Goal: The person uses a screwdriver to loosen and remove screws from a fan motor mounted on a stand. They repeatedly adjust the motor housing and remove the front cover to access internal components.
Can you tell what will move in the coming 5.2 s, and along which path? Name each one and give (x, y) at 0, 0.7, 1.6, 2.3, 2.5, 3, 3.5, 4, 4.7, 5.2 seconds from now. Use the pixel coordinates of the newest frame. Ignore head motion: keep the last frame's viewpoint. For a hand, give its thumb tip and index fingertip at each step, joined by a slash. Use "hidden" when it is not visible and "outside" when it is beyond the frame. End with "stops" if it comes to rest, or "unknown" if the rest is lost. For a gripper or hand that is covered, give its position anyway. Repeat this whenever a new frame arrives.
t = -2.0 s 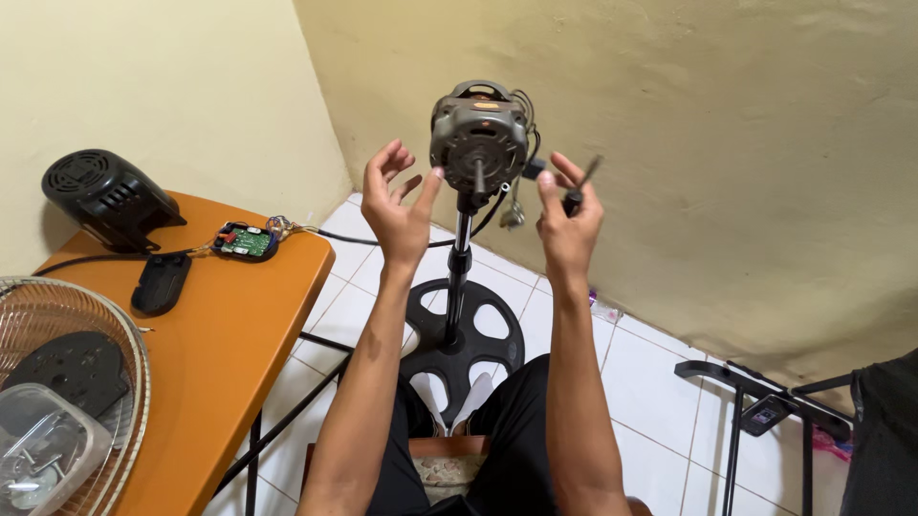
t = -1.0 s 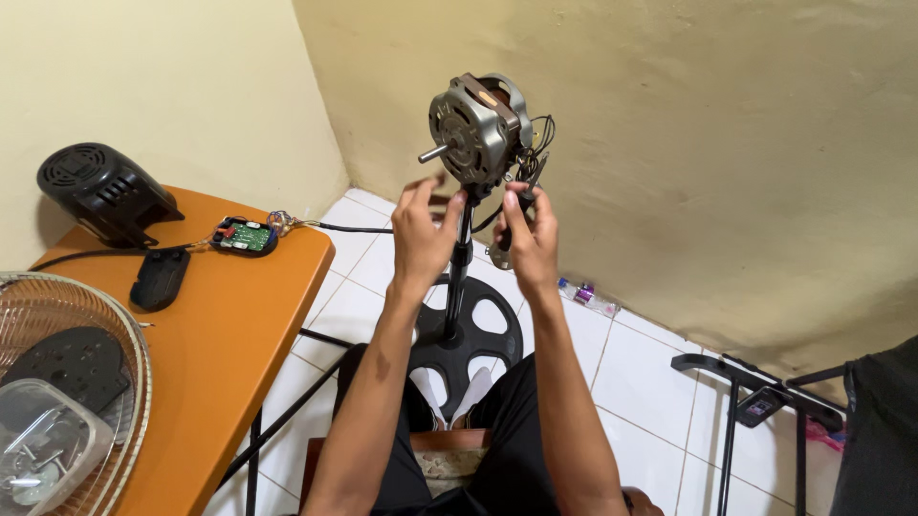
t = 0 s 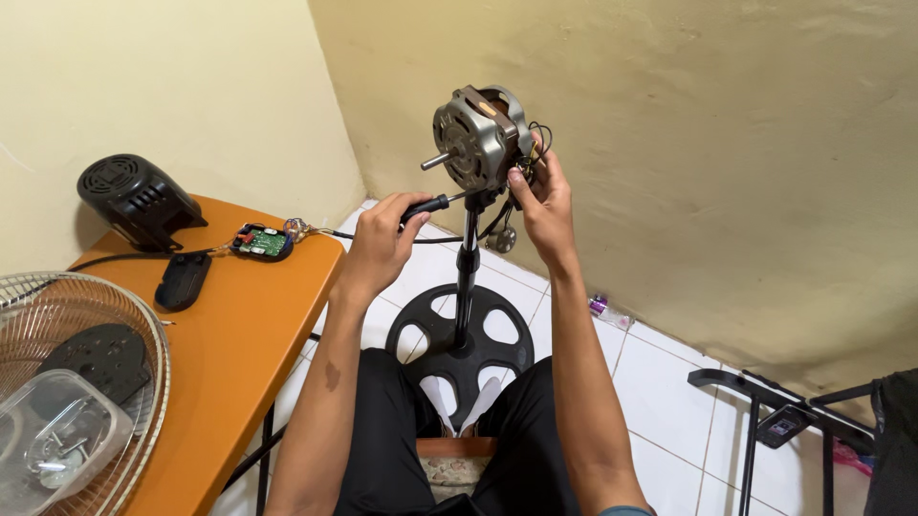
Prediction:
left hand: (427, 212)/(427, 197) (423, 219)/(423, 204) (422, 224)/(424, 206) (431, 214)/(427, 203) (433, 216)/(428, 205) (435, 215)/(429, 218) (441, 219)/(425, 212) (452, 230)/(429, 214) (454, 222)/(431, 216) (457, 221)/(434, 217)
right hand: (514, 172)/(531, 136) (502, 186)/(508, 175) (499, 181)/(512, 182) (499, 181)/(514, 186) (500, 181)/(514, 188) (501, 183)/(512, 185) (498, 188)/(504, 183) (499, 187)/(507, 184) (501, 188)/(510, 181) (503, 200)/(515, 173)

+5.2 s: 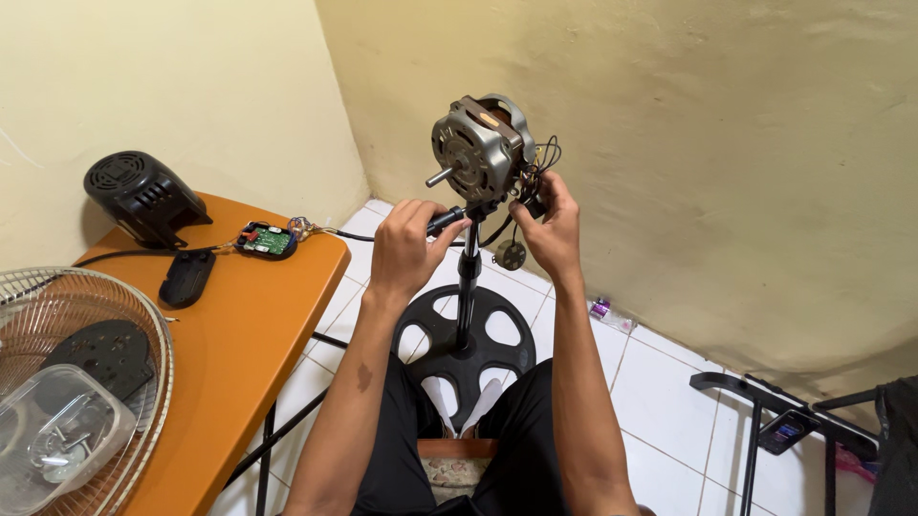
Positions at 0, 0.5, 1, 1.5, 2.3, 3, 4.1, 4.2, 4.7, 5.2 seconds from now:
right hand: (511, 203)/(523, 177) (514, 211)/(511, 192) (516, 194)/(503, 188) (515, 198)/(507, 196) stops

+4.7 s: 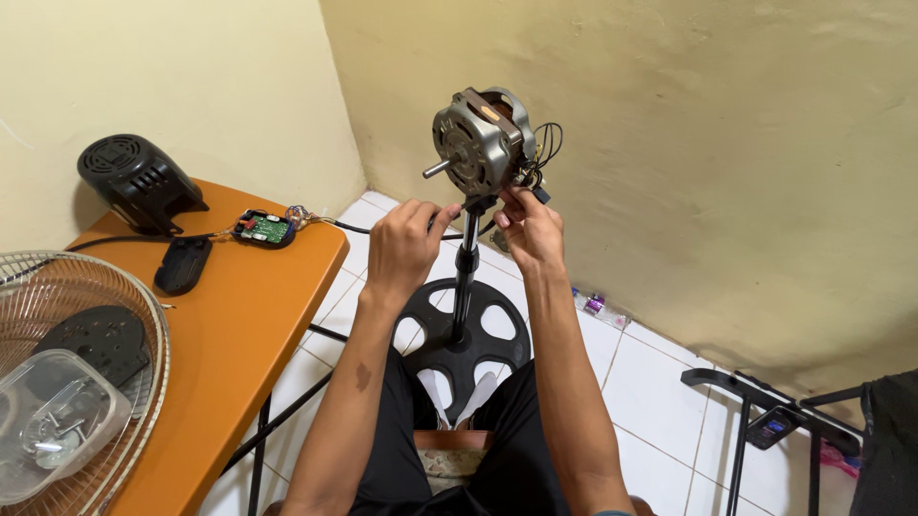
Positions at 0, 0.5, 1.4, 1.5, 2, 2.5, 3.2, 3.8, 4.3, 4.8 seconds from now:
black-handled screwdriver: (439, 214) (446, 212) (453, 221) (453, 219) (447, 210) (447, 211) (445, 214) (445, 217) (452, 221) (461, 232)
left hand: (457, 209)/(437, 217) (464, 211)/(446, 209) (471, 222)/(454, 212) (469, 227)/(455, 210) (464, 218)/(449, 204) (461, 218)/(445, 207) (463, 213)/(446, 210) (464, 214)/(449, 210) (466, 219)/(457, 207) (466, 224)/(471, 216)
right hand: (518, 190)/(513, 189) (518, 189)/(513, 191) (518, 189)/(514, 190) (520, 190)/(514, 190) (519, 188)/(514, 191) (517, 188)/(512, 190) (522, 192)/(512, 191) (512, 201)/(511, 186) (499, 213)/(510, 184) (493, 223)/(507, 185)

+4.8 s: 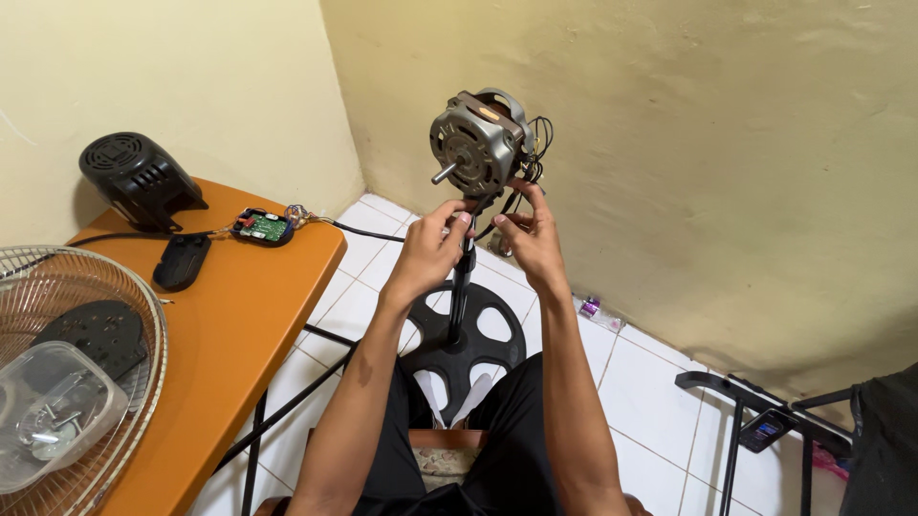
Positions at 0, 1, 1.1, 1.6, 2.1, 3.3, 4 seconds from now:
black-handled screwdriver: (462, 226) (466, 248) (466, 248) (468, 252) (449, 266) (2, 405) outside
small metal screw: hidden (489, 202) (491, 199) (494, 199) (471, 211) outside (11, 398)
left hand: (467, 218)/(472, 212) (474, 217)/(485, 210) (473, 215)/(486, 212) (474, 223)/(491, 201) (452, 246)/(463, 215) outside/(4, 350) outside/(11, 404)
right hand: (494, 219)/(508, 181) (508, 222)/(514, 193) (510, 227)/(508, 200) (507, 231)/(502, 196) (477, 249)/(474, 214) (22, 348)/(11, 344) (17, 401)/(21, 392)

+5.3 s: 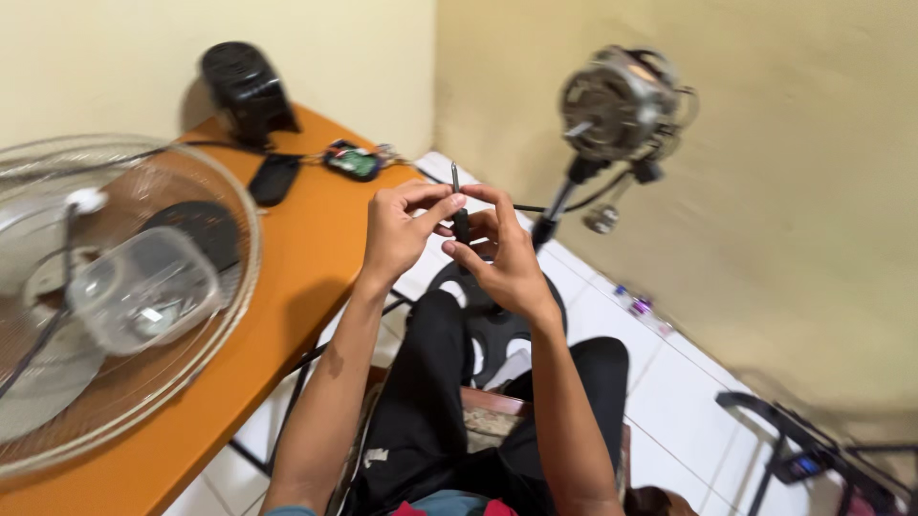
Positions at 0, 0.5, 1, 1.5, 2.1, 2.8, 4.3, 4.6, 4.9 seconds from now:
black-handled screwdriver: (459, 212) (629, 200) (647, 174) (661, 170) (651, 169) (660, 169) (658, 184) (678, 205) (656, 186)
metal fan motor: (620, 105) (620, 105) (596, 115) (600, 117) (602, 120) (607, 117) (607, 117) (608, 112) (611, 109)
left hand: (458, 198)/(458, 189) (547, 137)/(533, 96) (592, 151)/(569, 78) (564, 132)/(561, 103) (565, 135)/(566, 110) (567, 134)/(568, 113) (587, 158)/(571, 108) (583, 156)/(576, 124) (596, 161)/(585, 134)
right hand: (446, 245)/(465, 188) (610, 204)/(615, 190) (613, 160)/(632, 145) (633, 149)/(644, 141) (625, 150)/(639, 145) (626, 149)/(641, 139) (595, 180)/(641, 139) (643, 173)/(679, 143) (612, 160)/(676, 125)

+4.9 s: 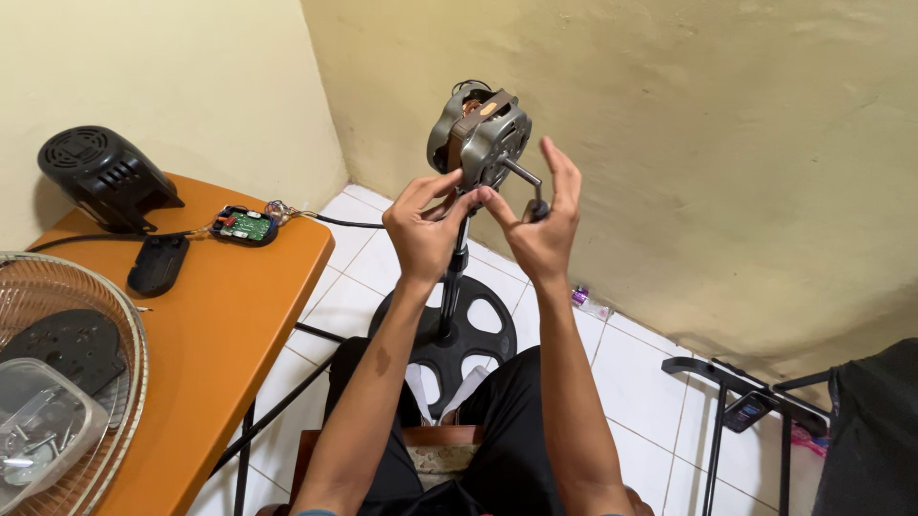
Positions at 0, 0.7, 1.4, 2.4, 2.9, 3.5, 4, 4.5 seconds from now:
black-handled screwdriver: (538, 208) (504, 206) (581, 211) (548, 196) (550, 197) (566, 214) (530, 178) (531, 180)
left hand: (475, 193)/(459, 168) (462, 174)/(439, 127) (437, 165)/(427, 140) (452, 181)/(439, 141) (448, 169)/(441, 159) (494, 181)/(427, 91) (482, 182)/(450, 90) (487, 186)/(449, 94)
right hand: (490, 190)/(543, 146) (469, 177)/(491, 178) (560, 166)/(567, 167) (514, 177)/(522, 160) (515, 180)/(522, 170) (519, 190)/(523, 183) (496, 175)/(524, 111) (499, 176)/(524, 114)

